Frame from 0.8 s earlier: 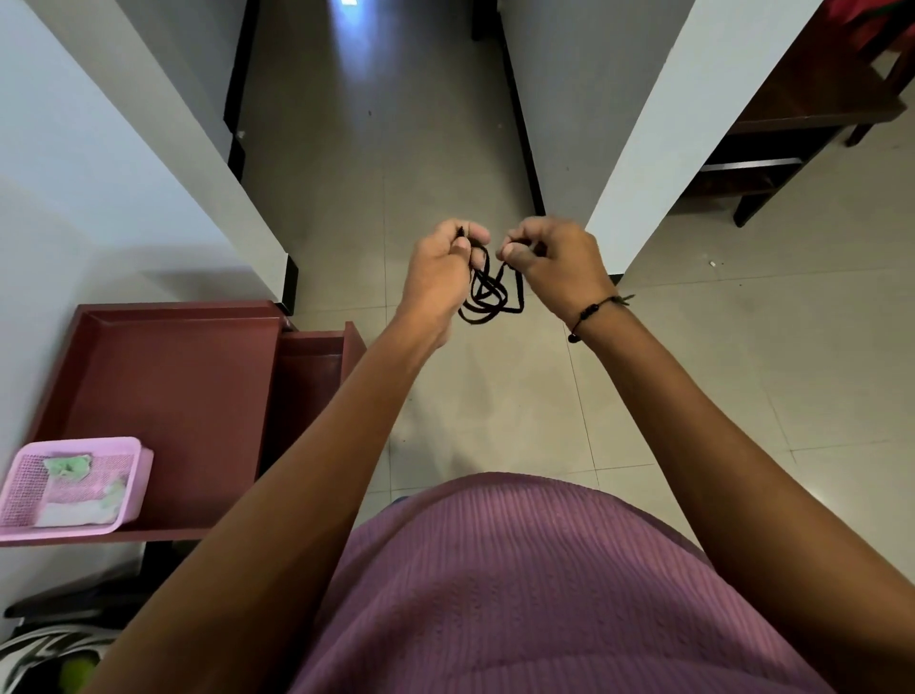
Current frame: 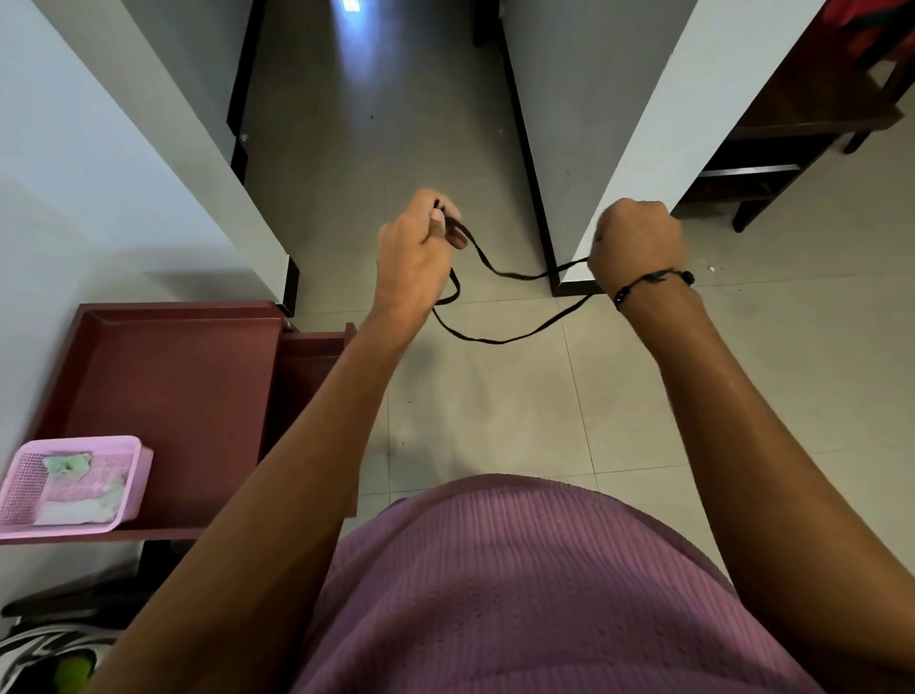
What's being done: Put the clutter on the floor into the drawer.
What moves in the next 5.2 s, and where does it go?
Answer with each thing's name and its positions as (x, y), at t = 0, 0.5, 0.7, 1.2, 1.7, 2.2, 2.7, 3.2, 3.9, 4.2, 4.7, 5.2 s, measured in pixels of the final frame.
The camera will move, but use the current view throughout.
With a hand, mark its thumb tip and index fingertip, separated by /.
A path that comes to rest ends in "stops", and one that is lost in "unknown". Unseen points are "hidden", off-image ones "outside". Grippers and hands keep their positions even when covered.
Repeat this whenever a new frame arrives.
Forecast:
black cord: (503, 278) (498, 346) (495, 321) (491, 344) (483, 299) (484, 285) (487, 263) (439, 292) (332, 329) (276, 413) (276, 412) (311, 423)
left hand: (423, 210)/(451, 222) (427, 202)/(458, 209) (470, 215)/(497, 221) (502, 227)/(525, 241) (456, 211)/(478, 213) (402, 209)/(419, 223) (489, 221)/(498, 199) (475, 247)/(491, 224) (313, 321)/(337, 318) (264, 412)/(280, 398) (265, 420)/(294, 408) (320, 435)/(320, 431)
right hand: (624, 235)/(615, 233) (546, 248)/(540, 252) (500, 226)/(495, 235) (535, 233)/(514, 237) (479, 291)/(472, 316) (550, 272)/(534, 297) (503, 233)/(476, 183) (478, 236)/(479, 232) (348, 320)/(344, 325) (282, 400)/(292, 402) (282, 410)/(296, 411) (318, 420)/(330, 420)

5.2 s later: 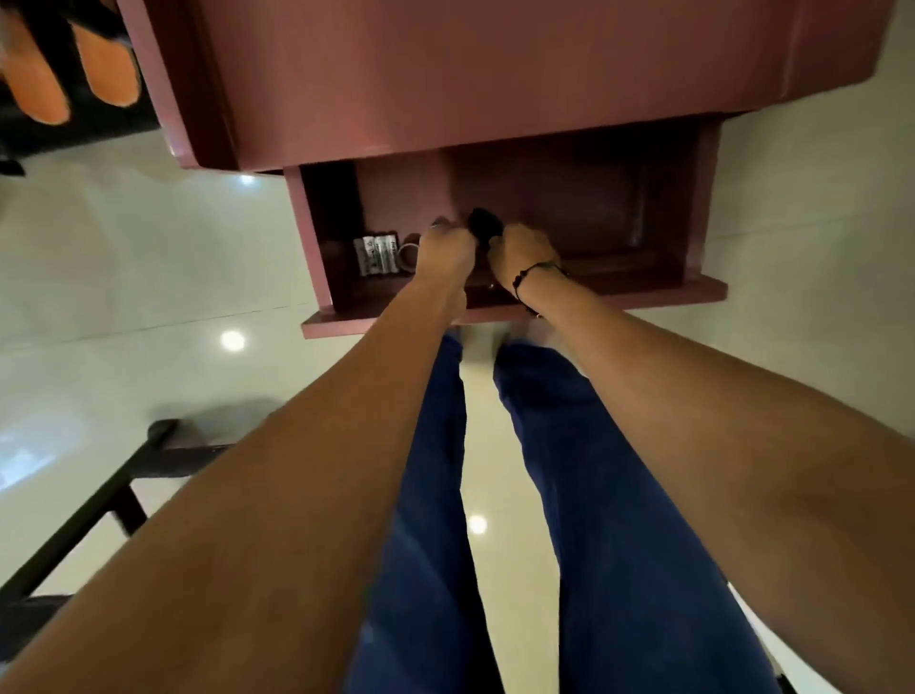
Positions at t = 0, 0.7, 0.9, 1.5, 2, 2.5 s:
maroon wooden drawer: (508, 226) (508, 226) (508, 226) (503, 227) (504, 187) (482, 146)
left hand: (463, 246)/(473, 237) (453, 262)/(448, 242) (488, 287)/(464, 246) (451, 306)/(488, 217) (465, 225)/(456, 78) (460, 138)/outside
right hand: (494, 237)/(498, 250) (471, 263)/(513, 243) (481, 268)/(528, 212) (521, 323)/(516, 226) (550, 175)/(531, 72) (528, 63)/(510, 46)

